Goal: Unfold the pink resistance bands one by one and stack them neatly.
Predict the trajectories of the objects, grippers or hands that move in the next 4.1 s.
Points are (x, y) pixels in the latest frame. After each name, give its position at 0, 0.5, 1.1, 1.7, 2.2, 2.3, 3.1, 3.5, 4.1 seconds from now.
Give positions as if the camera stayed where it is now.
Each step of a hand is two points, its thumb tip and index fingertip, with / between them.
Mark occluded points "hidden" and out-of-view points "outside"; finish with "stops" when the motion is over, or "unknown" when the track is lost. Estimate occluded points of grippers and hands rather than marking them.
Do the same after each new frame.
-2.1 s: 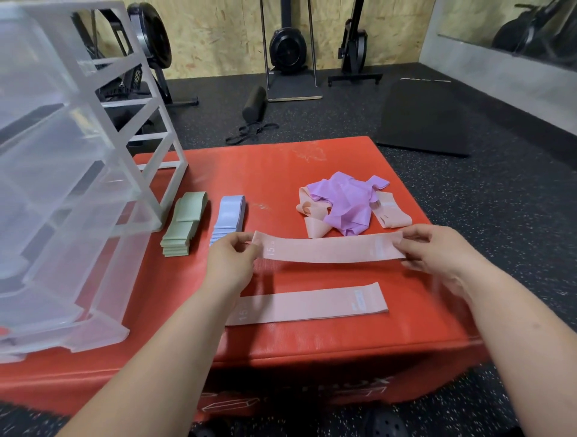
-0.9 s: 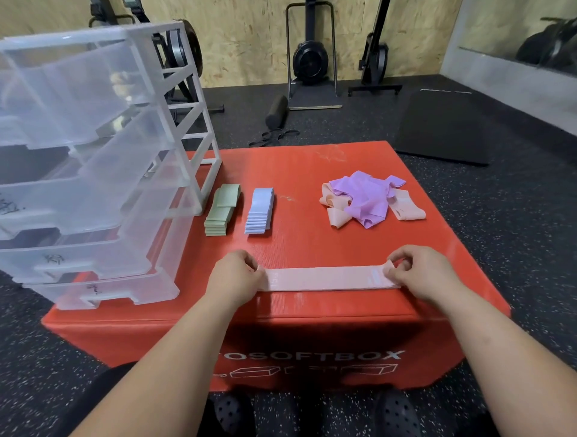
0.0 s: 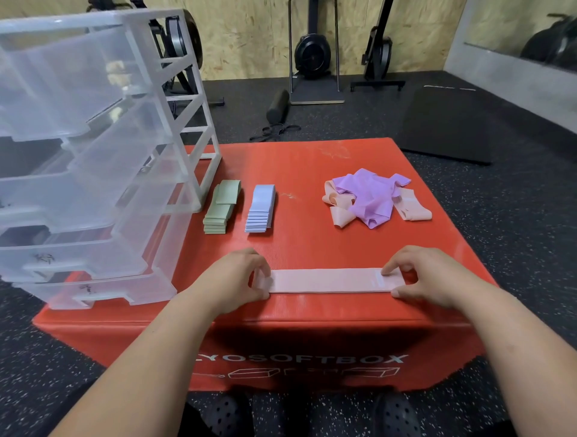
pink resistance band: (339, 205) (339, 205) (339, 202) (372, 216) (367, 217) (363, 215) (356, 216) (356, 215) (346, 228)
left hand: (269, 296)/(270, 275) (300, 262)/(294, 246) (306, 245)/(304, 232) (316, 240)/(315, 230) (329, 242)/(328, 232) (331, 241)/(328, 232) (327, 240)/(324, 231) (321, 236)/(321, 228) (318, 196)/(320, 190)
right hand: (394, 299)/(384, 277) (364, 243)/(362, 230) (343, 221)/(349, 218) (405, 229)/(399, 215) (386, 228)/(391, 210) (378, 230)/(384, 210) (370, 229)/(368, 200) (367, 200)/(366, 199) (334, 202)/(339, 196)

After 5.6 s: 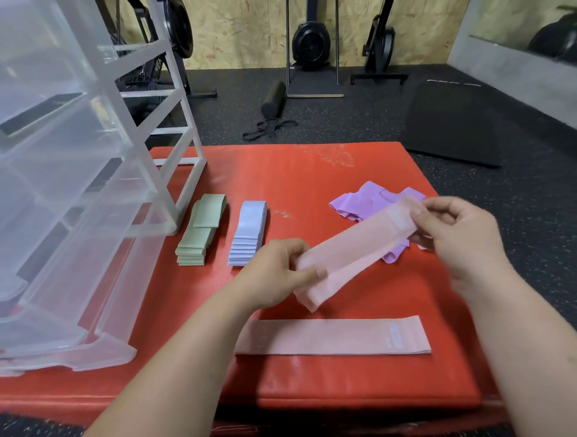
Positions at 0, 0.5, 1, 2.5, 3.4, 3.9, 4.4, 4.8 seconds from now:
pink resistance band: (355, 250) (362, 292) (370, 288) (334, 329) (331, 334) (332, 336) (339, 336) (339, 336)
left hand: (323, 271)/(311, 269) (306, 297)/(297, 288) (304, 311)/(294, 305) (248, 315)/(244, 308) (254, 357)/(258, 319) (271, 350)/(266, 315) (333, 286)/(328, 265) (336, 281)/(331, 264)
right hand: (415, 209)/(417, 207) (426, 268)/(423, 250) (438, 268)/(433, 255) (425, 321)/(426, 313) (418, 365)/(403, 327) (408, 345)/(399, 313) (431, 259)/(430, 237) (432, 240)/(435, 240)

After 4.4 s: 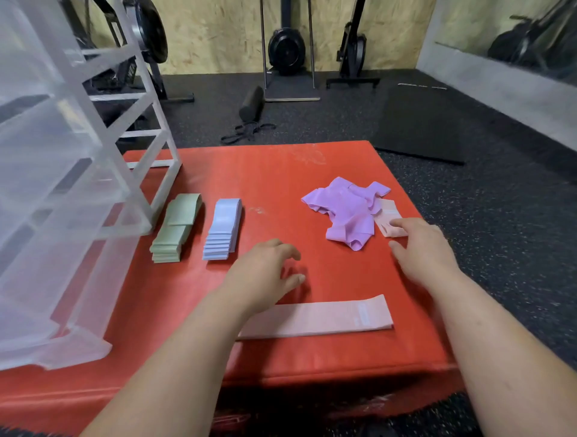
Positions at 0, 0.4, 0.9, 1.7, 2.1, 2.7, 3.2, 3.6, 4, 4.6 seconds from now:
pink resistance band: (389, 218) (387, 217) (335, 233) (314, 270) (308, 273) (305, 261) (304, 247) (307, 251) (305, 277) (302, 307)
left hand: (303, 273)/(299, 254) (306, 270)/(302, 254) (315, 253)/(307, 225) (275, 286)/(271, 276) (281, 273)/(275, 261) (275, 254)/(276, 255) (243, 227)/(247, 230) (215, 236)/(214, 240) (210, 275)/(210, 277) (207, 300)/(206, 297)
right hand: (393, 244)/(393, 225) (394, 227)/(397, 228) (343, 226)/(341, 219) (344, 264)/(346, 247) (327, 271)/(318, 246) (321, 263)/(327, 260) (348, 265)/(355, 259) (378, 260)/(377, 254) (388, 276)/(389, 263) (383, 302)/(383, 292)

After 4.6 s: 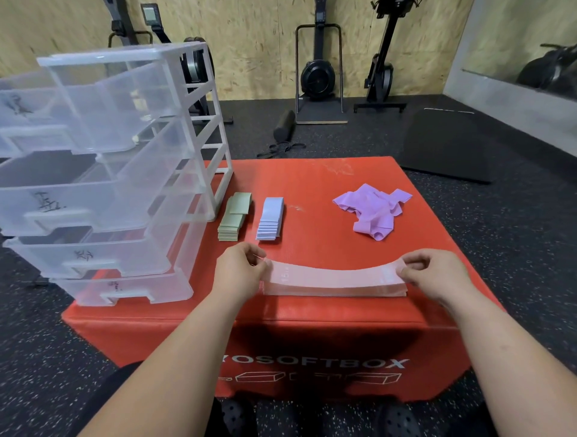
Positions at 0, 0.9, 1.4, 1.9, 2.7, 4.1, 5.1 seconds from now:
stack of pink resistance bands: (334, 291) (334, 291) (334, 291) (341, 285) (335, 283) (293, 279) (291, 278)
left hand: (265, 261)/(264, 258) (281, 280)/(279, 257) (276, 295)/(280, 270) (295, 278)/(293, 269) (290, 277)/(294, 271) (264, 272)/(263, 262) (259, 279)/(275, 256)
right hand: (399, 273)/(399, 264) (387, 297)/(382, 270) (394, 299)/(385, 279) (396, 275)/(402, 273) (382, 265)/(389, 254) (313, 294)/(307, 263) (312, 282)/(313, 280)

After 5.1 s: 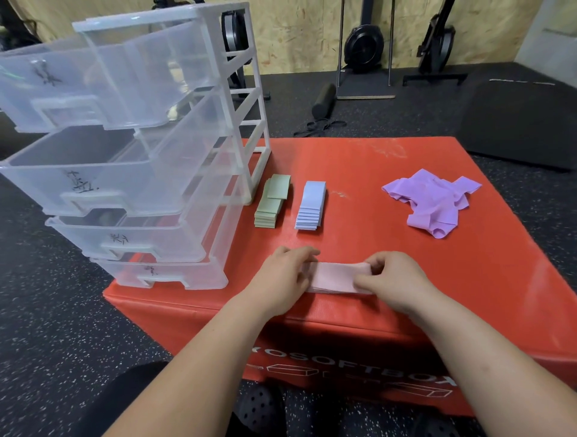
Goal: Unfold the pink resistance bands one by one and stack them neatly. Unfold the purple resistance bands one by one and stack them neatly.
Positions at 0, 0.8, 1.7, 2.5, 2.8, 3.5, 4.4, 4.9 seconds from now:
stack of pink resistance bands: (336, 278) (280, 269) hidden (277, 265) stops
purple resistance band: (433, 206) (433, 206) (433, 206) (431, 209) (411, 210) (406, 231) (411, 209) (432, 233)
left hand: (299, 274)/(318, 249) (263, 282)/(275, 266) (322, 245)/(319, 231) (401, 242)/(397, 230) (403, 230)/(405, 207) (403, 227)/(401, 224) (413, 216)/(415, 214) (411, 264)/(398, 257)
right hand: (360, 284)/(361, 281) (289, 252)/(291, 234) (367, 240)/(365, 226) (430, 237)/(436, 237) (423, 229)/(423, 224) (417, 230)/(414, 227) (429, 203)/(426, 195) (499, 187)/(495, 179)

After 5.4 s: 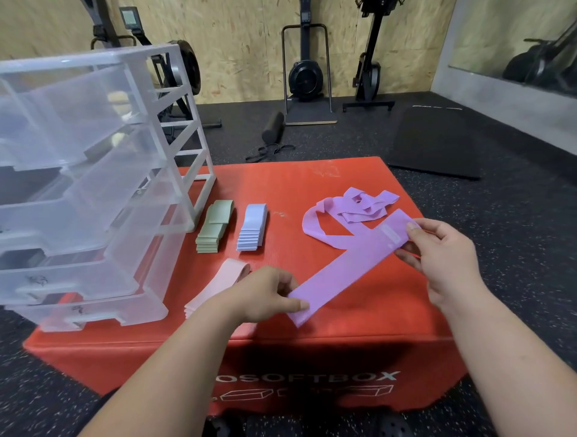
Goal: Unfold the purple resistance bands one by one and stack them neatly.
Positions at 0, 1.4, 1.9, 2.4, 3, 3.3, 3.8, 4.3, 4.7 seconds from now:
purple resistance band: (350, 268) (354, 291) (348, 298) (351, 301) stops
purple resistance band: (319, 230) (319, 230) (319, 230) (319, 230) (319, 230) (335, 244) (340, 232) (362, 247) (367, 248)
left hand: (307, 305)/(297, 302) (279, 286)/(277, 286) (274, 287)/(270, 280) (292, 269)/(288, 265) (298, 249)/(295, 244) (303, 248)/(301, 244) (312, 240)/(309, 219) (322, 247)/(322, 237) (321, 240)/(323, 241)
right hand: (409, 226)/(407, 223) (419, 285)/(426, 286) (413, 293)/(421, 285) (373, 262)/(377, 253) (367, 224)/(360, 225) (369, 251)/(367, 243) (359, 209)/(353, 204) (398, 237)/(391, 230) (412, 249)/(403, 236)

